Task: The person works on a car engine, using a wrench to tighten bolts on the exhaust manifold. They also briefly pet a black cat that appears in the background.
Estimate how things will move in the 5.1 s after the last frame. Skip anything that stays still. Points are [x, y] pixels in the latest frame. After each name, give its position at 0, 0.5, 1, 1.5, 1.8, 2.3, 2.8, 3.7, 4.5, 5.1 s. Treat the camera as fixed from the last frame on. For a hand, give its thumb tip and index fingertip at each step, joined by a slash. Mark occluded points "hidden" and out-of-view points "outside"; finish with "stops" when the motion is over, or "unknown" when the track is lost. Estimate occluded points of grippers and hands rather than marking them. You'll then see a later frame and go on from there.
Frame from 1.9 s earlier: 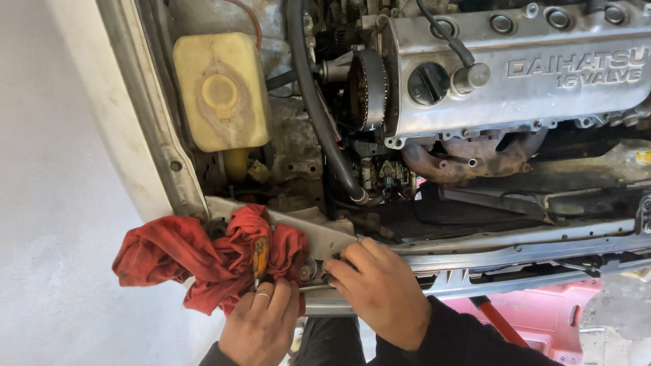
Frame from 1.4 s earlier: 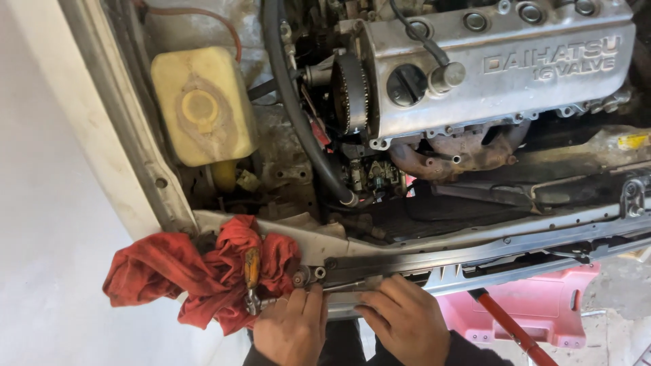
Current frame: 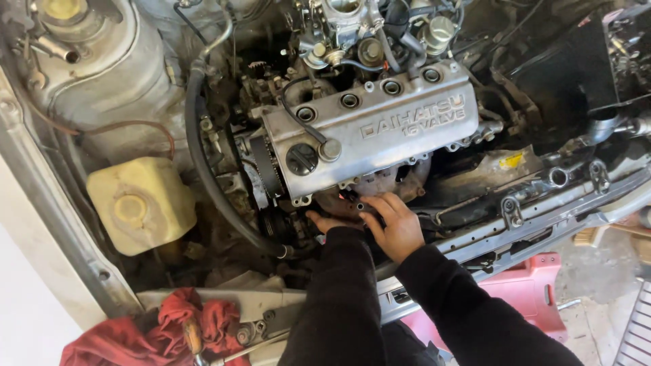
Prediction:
small dark metal socket: hidden hidden hidden hidden hidden hidden hidden hidden [438, 288] [425, 331]
left hand: [308, 211]/[331, 184] [311, 213]/[323, 191] [311, 210]/[318, 189] [308, 216]/[326, 199] [301, 212]/[328, 220] [302, 202]/[306, 206] [366, 192]/[353, 180] [367, 188]/[362, 184] [359, 194]/[357, 189] [347, 196]/[343, 188]
right hand: [363, 215]/[365, 199] [356, 214]/[357, 196] [356, 216]/[354, 205] [352, 218]/[349, 208] [346, 219]/[344, 210] [358, 206]/[355, 193] [396, 211]/[394, 203] [409, 266]/[415, 258] [417, 279]/[421, 269] [403, 329]/[404, 314]

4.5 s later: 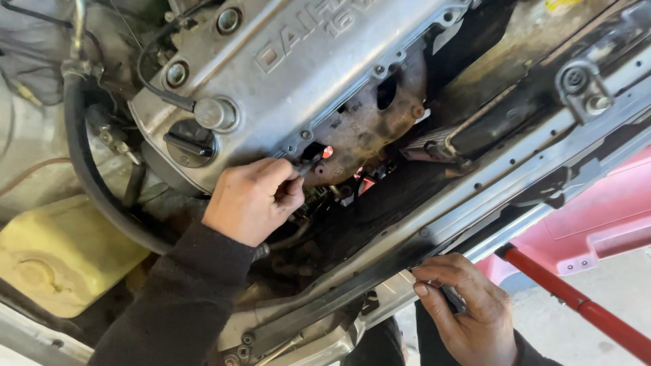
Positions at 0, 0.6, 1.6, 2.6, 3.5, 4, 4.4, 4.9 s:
small dark metal socket: [453, 299] outside hidden hidden [333, 230] hidden hidden hidden
left hand: [297, 185]/[287, 182] [278, 194]/[267, 186] outside outside outside [132, 114]/[95, 72] [135, 75]/[99, 11] [127, 60]/outside
right hand: [419, 286]/[424, 271] outside/[396, 347] outside/[271, 335] outside [340, 244]/[334, 246] [355, 197]/[354, 195] [356, 176]/[352, 169] [376, 157]/[346, 138]

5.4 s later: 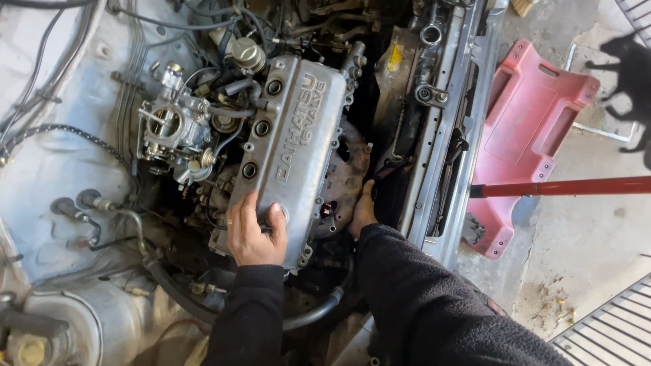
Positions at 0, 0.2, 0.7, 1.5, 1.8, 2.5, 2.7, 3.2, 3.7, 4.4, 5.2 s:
left hand: [274, 205]/[254, 190] [275, 204]/[255, 189] [278, 205]/[258, 189] [278, 207]/[258, 191] [278, 207]/[257, 192] [376, 217]/[370, 184] [369, 207]/[343, 193] [369, 211]/[342, 194] [372, 212]/[344, 195] [369, 215]/[345, 196] [374, 222]/[346, 198]
right hand: [371, 179]/[342, 184] [371, 176]/[341, 181] [372, 178]/[344, 179] [372, 176]/[344, 179] [373, 176]/[344, 179] [377, 176]/[348, 180] [380, 177]/[352, 181] [404, 202]/[376, 202] [409, 210]/[382, 209] [369, 190]/[350, 188] [367, 197]/[356, 187]

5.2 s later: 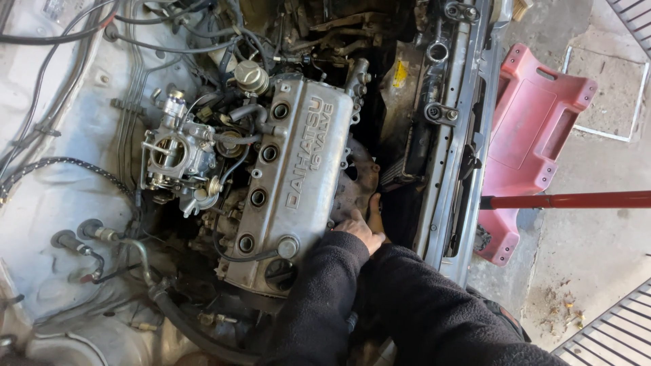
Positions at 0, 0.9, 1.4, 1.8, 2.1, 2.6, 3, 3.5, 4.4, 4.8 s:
left hand: [381, 237]/[350, 212] [379, 237]/[350, 214] [377, 233]/[350, 217] [373, 231]/[347, 215] [376, 228]/[348, 211] [373, 228]/[346, 209] [372, 227]/[349, 213] [364, 225]/[345, 205] [355, 203]/[337, 192] [367, 212]/[343, 188]
right hand: [370, 208]/[358, 197] [363, 206]/[345, 203] [352, 215]/[354, 199] [361, 202]/[341, 214] [358, 205]/[346, 205] [365, 194]/[335, 213] [363, 196]/[338, 217] [372, 192]/[344, 210] [372, 181]/[352, 201] [373, 183]/[348, 203]

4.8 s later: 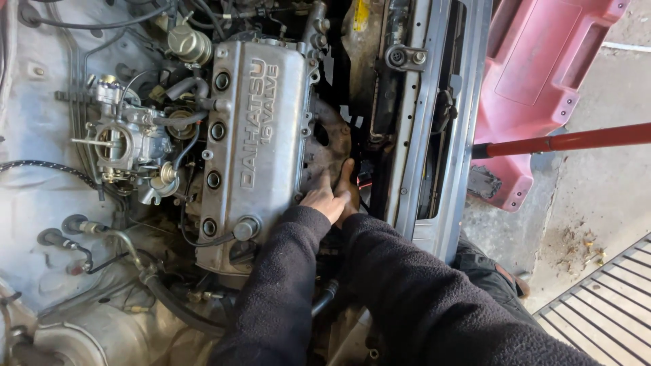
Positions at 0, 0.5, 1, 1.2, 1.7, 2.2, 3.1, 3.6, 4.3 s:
left hand: [348, 194]/[323, 170] [354, 196]/[322, 168] [358, 200]/[324, 170] [361, 201]/[325, 170] [362, 204]/[323, 170] [361, 207]/[320, 176] [380, 365]/[363, 338] [394, 356]/[377, 338] [361, 286]/[346, 274]
right hand: [353, 160]/[334, 183] [357, 158]/[327, 175] [399, 165]/[360, 165] [408, 178]/[369, 171] [374, 197]/[334, 174] [366, 166]/[334, 171] [355, 166]/[328, 171] [352, 168]/[333, 174] [351, 160]/[327, 174]

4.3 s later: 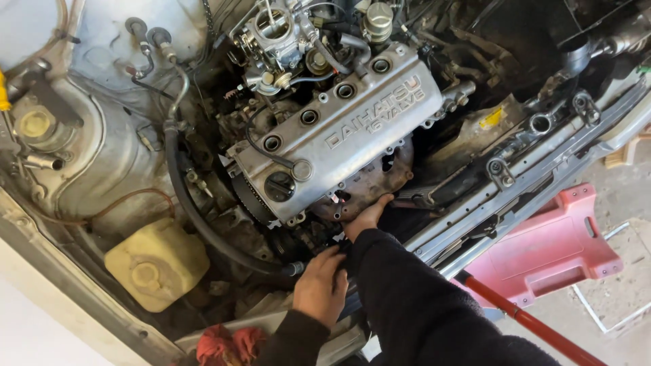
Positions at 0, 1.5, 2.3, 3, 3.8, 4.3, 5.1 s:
left hand: [343, 272]/[340, 254] [374, 198]/[348, 197] [373, 201]/[344, 193] [376, 204]/[343, 195] [368, 201]/[337, 192] [370, 202]/[339, 193] [330, 246]/[319, 239]

